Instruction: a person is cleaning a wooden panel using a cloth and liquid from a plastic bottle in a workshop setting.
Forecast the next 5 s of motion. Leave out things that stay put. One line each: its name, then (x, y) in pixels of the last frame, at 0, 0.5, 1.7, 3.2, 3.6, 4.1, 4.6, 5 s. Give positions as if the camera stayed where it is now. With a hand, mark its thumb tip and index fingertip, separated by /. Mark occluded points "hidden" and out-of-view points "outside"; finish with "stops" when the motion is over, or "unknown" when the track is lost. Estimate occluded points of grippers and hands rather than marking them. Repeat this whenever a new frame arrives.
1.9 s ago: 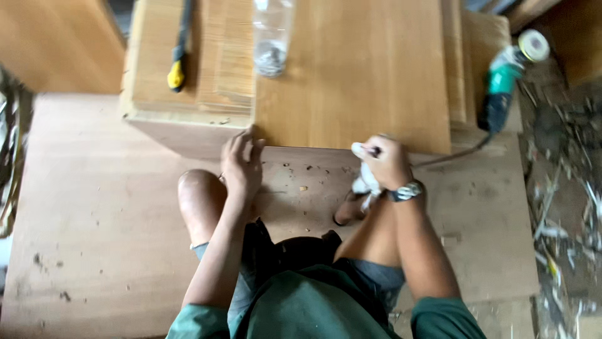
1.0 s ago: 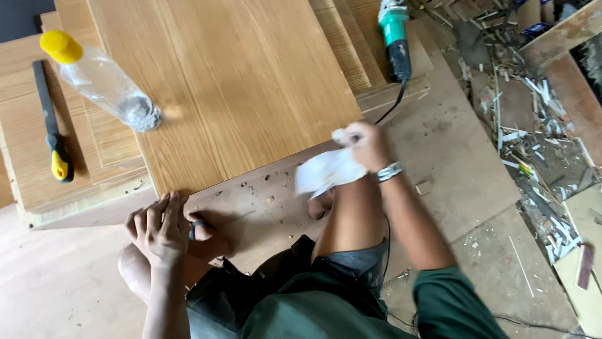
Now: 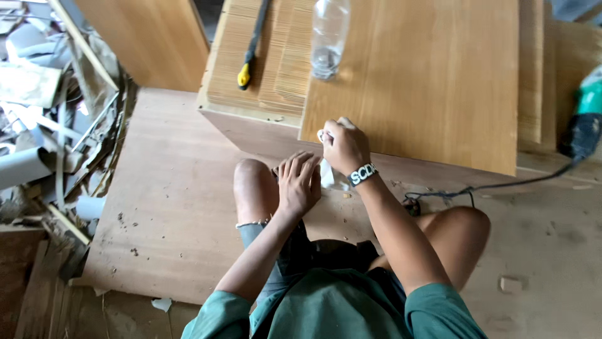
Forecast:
white cloth rag: (326, 165) (324, 160) (346, 162) (487, 207) (480, 197) (478, 200) (448, 201) (428, 206)
clear plastic bottle with yellow cap: (330, 33) (330, 33) (330, 33) (330, 33) (330, 33) (330, 33) (328, 33) (276, 99)
wood-grain panel: (419, 66) (412, 64) (404, 70) (423, 57) (410, 59) (410, 56) (408, 64) (392, 86)
left hand: (317, 167)/(319, 157) (301, 142)/(301, 144) (309, 138)/(316, 147) (368, 142)/(362, 149) (312, 135)/(295, 138) (316, 116)/(298, 107) (343, 51)/(316, 26) (308, 119)/(264, 98)
right hand: (328, 136)/(330, 140) (336, 139)/(335, 144) (362, 148)/(363, 151) (529, 185)/(531, 178) (501, 171)/(500, 174) (514, 173)/(518, 187) (483, 171)/(479, 169) (404, 205)/(406, 221)

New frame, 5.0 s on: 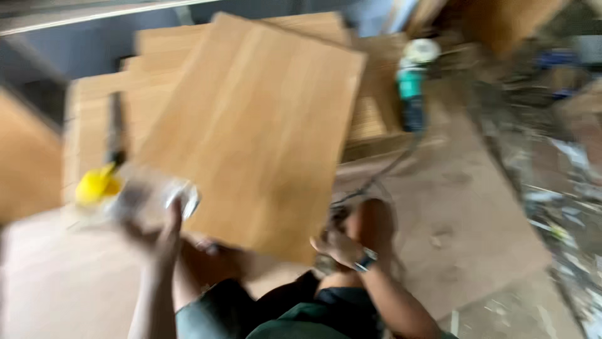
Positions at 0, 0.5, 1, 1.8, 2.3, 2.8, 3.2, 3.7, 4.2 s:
white cloth rag: (337, 218) (312, 240) (280, 268) (279, 237) (283, 241) (330, 225) (302, 248) (295, 252) (305, 243)
clear plastic bottle with yellow cap: (141, 195) (210, 225) (157, 180) (190, 90) (202, 85) (266, 233) (249, 252) stops
wood-grain panel: (254, 137) (274, 129) (285, 147) (271, 113) stops
left hand: (188, 197)/(128, 198) (240, 227)/(185, 227) (185, 183)/(130, 174) (231, 154)/(196, 135) (231, 82)/(184, 71) (276, 244)/(293, 198) (267, 256)/(282, 209) (256, 246)/(271, 214) (269, 213)/(279, 208)
right hand: (310, 232)/(320, 244) (324, 180)/(325, 176) (285, 215)/(290, 216) (287, 227)/(279, 210) (319, 223)/(320, 209) (352, 224)/(356, 202) (328, 226)/(327, 211) (320, 218)/(314, 204) (327, 215)/(322, 199)

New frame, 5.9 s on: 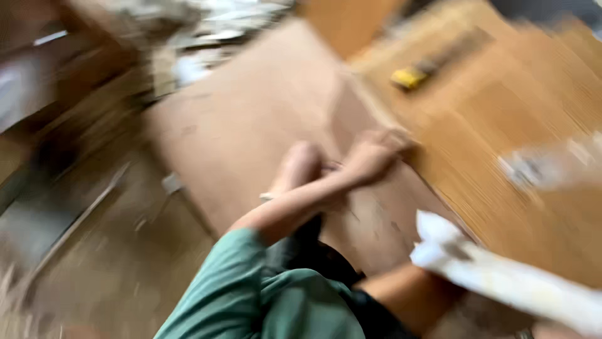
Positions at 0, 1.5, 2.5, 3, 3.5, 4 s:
white cloth rag: hidden (453, 251) (426, 174) (413, 176) (412, 179) (407, 181)
wood-grain panel: (522, 141) (557, 201) (550, 153) (551, 158) (551, 166) (547, 168)
left hand: (407, 148)/(412, 149) (419, 134)/(416, 134) (402, 130)/(406, 148) (414, 138)/(412, 148) (413, 143)/(410, 150) (410, 144)/(408, 150)

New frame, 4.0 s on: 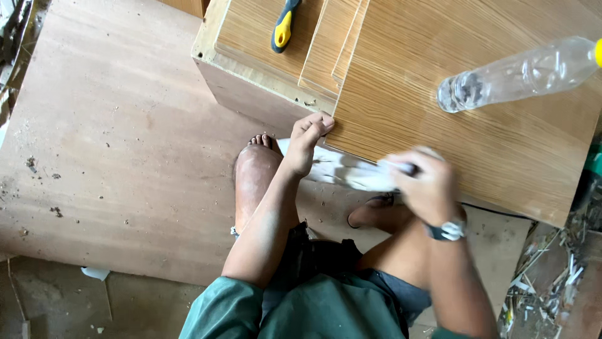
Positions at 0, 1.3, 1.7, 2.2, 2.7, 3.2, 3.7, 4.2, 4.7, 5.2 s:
white cloth rag: (350, 171) (394, 183) (376, 172) (362, 159) (403, 184) (370, 181) (350, 168) (396, 187) (363, 174) (481, 202)
wood-grain panel: (475, 85) (486, 104) (490, 110) (489, 109) (500, 111) (487, 109) (503, 116) (494, 111) (524, 121) (517, 122)
left hand: (330, 122)/(331, 130) (322, 123)/(323, 126) (323, 122)/(324, 126) (322, 123)/(323, 125) (334, 130)/(332, 125) (333, 147)/(327, 128) (301, 123)/(326, 113) (298, 123)/(321, 114) (338, 148)/(334, 131) (426, 202)/(444, 184)
right hand: (391, 167)/(389, 159) (416, 174)/(417, 169) (391, 164)/(392, 161) (366, 153)/(364, 158) (465, 192)/(470, 193) (375, 154)/(376, 157) (360, 150)/(361, 150) (418, 176)/(423, 173) (389, 168)/(395, 169) (478, 200)/(481, 194)

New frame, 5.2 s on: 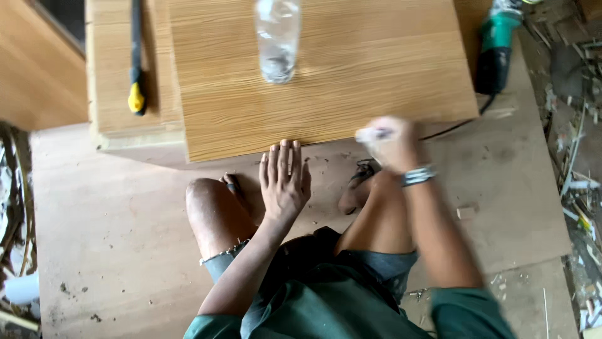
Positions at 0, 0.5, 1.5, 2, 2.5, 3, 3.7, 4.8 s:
white cloth rag: (371, 137) (383, 149) (428, 134) (371, 145) (383, 146) (360, 147) (343, 148) (247, 121)
wood-grain panel: (320, 61) (329, 48) (335, 52) (325, 64) (320, 65) (317, 64) (313, 64) (311, 46)
left hand: (303, 164)/(298, 142) (305, 161)/(306, 141) (309, 160)/(310, 139) (327, 163)/(335, 139) (292, 164)/(290, 143) (273, 164)/(264, 146) (255, 157)/(240, 130) (235, 191)/(210, 175)
right hand: (365, 136)/(366, 130) (429, 120)/(427, 114) (445, 125)/(442, 117) (394, 133)/(389, 125) (406, 125)/(405, 120) (389, 126)/(390, 125) (365, 130)/(369, 123) (225, 145)/(238, 113)

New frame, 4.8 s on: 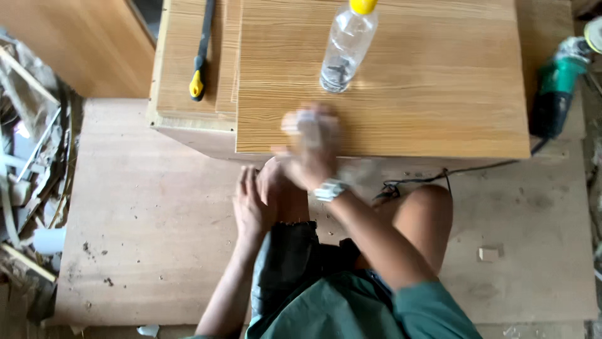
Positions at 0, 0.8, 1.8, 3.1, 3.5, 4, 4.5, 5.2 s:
white cloth rag: (303, 125) (477, 181) (236, 158) (521, 203) (504, 234) (518, 218) (439, 240) (403, 229)
clear plastic bottle with yellow cap: (349, 44) (349, 44) (349, 44) (349, 44) (349, 44) (455, 188) (412, 215) (362, 200)
wood-grain panel: (381, 66) (369, 74) (366, 82) (382, 80) stops
left hand: (273, 189)/(253, 169) (265, 153)/(271, 166) (236, 171)/(255, 167) (337, 164)/(328, 141) (351, 81)/(300, 39) (447, 217)/(455, 169) (389, 237)/(436, 192) (346, 217)/(376, 187)
right hand: (278, 144)/(296, 117) (518, 127)/(530, 119) (246, 161)/(237, 149) (541, 205)/(550, 191) (556, 224)/(556, 209) (554, 230)/(551, 210) (460, 245)/(492, 222) (427, 226)/(428, 210)

